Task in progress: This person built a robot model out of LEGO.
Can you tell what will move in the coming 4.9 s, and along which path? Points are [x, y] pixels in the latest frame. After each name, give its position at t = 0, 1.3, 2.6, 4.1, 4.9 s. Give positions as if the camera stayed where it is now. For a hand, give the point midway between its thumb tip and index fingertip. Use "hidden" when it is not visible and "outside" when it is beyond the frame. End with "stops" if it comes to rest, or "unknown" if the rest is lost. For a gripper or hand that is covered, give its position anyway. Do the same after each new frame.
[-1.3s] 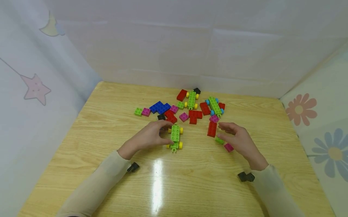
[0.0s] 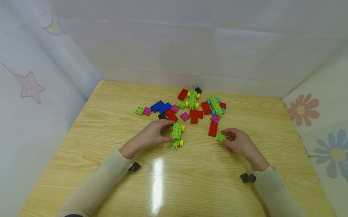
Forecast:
right hand: [215, 137] [215, 139] [216, 133] [220, 104] [218, 104]

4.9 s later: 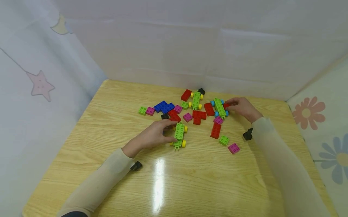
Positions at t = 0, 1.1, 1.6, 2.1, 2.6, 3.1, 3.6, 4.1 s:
small red square brick: [227, 105] [224, 102] [205, 108] [189, 117] [181, 122] stops
left hand: [173, 132] [173, 132] [173, 131] [173, 130] [173, 125] stops
right hand: [221, 105] [218, 103] [199, 108] [184, 118] [176, 124] stops

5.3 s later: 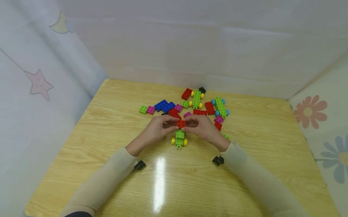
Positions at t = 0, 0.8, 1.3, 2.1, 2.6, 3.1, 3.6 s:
green LEGO car with yellow wheels and stacked bricks: [180, 134] [180, 135] [180, 135] [180, 135] [179, 135] [180, 138] [181, 145]
small red square brick: [181, 124] [181, 124] [181, 125] [181, 125] [181, 125] [181, 128] [182, 135]
left hand: [174, 125] [173, 125] [174, 125] [173, 125] [174, 126] [174, 128] [174, 135]
right hand: [177, 125] [177, 125] [178, 125] [177, 126] [178, 125] [180, 125] [184, 121]

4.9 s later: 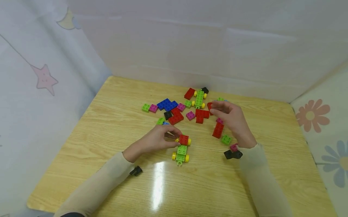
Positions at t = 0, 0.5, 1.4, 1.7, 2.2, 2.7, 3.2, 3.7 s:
green LEGO car with yellow wheels and stacked bricks: [182, 150] [182, 150] [178, 149] [175, 146] [168, 138] [161, 131] [158, 129] [158, 129]
small red square brick: [184, 140] [184, 140] [180, 140] [176, 136] [170, 129] [161, 122] [159, 119] [159, 119]
left hand: [177, 141] [177, 142] [172, 141] [169, 138] [162, 130] [154, 123] [153, 116] [188, 97]
right hand: [206, 107] [210, 105] [211, 105] [212, 105] [213, 105] [214, 104] [215, 104] [208, 98]

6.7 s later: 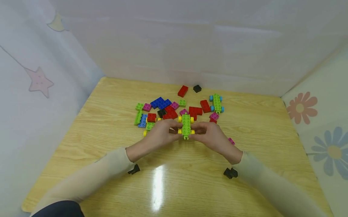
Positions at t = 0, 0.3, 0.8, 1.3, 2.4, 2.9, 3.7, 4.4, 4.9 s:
right hand: [185, 132] [182, 136] [181, 136] [180, 136] [182, 136] [200, 131] [224, 136] [225, 142] [225, 143]

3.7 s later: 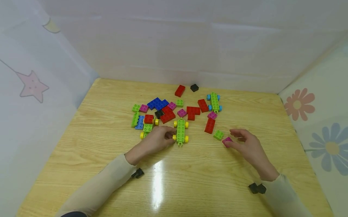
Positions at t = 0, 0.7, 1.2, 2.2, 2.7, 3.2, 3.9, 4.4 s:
small magenta square brick: [227, 142] [228, 142] [228, 141] [226, 133] [213, 128] [198, 124] [185, 124] [182, 125]
right hand: [222, 136] [224, 142] [224, 143] [221, 134] [208, 128] [195, 125] [180, 125] [178, 125]

